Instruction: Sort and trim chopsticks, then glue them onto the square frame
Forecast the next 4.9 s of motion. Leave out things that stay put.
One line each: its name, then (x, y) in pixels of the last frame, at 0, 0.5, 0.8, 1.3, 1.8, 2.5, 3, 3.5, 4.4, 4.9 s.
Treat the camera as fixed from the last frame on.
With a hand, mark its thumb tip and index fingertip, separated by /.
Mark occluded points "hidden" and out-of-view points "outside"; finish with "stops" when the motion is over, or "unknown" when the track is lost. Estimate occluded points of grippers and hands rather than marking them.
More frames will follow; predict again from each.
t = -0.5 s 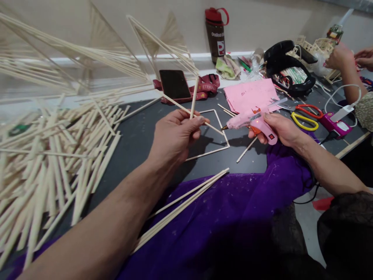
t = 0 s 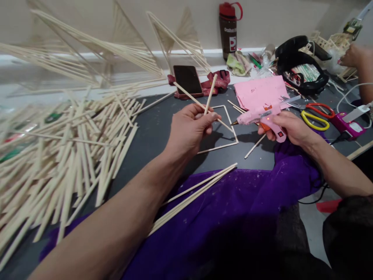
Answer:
pink hot glue gun: (262, 114) (263, 114) (260, 123) (258, 125) (257, 126) (257, 125) (259, 124) (280, 101) (279, 106) (272, 104)
crossed pair of wooden chopsticks: (206, 109) (207, 111) (211, 114) (216, 117) (217, 118) (216, 117) (216, 115) (214, 114) (216, 114) (220, 119)
left hand: (218, 116)/(212, 113) (219, 117)/(214, 115) (222, 121)/(216, 117) (227, 126)/(222, 122) (227, 126)/(221, 122) (226, 125)/(221, 121) (225, 124)/(219, 119) (225, 121)/(221, 119) (224, 122)/(219, 118) (228, 127)/(223, 123)
right hand: (267, 120)/(260, 128) (265, 128)/(261, 127) (263, 131)/(264, 138) (260, 133)/(268, 143) (259, 135)/(272, 145) (259, 133)/(270, 143) (260, 135)/(271, 144) (278, 109)/(278, 115) (279, 115)/(282, 115) (263, 123)/(260, 124)

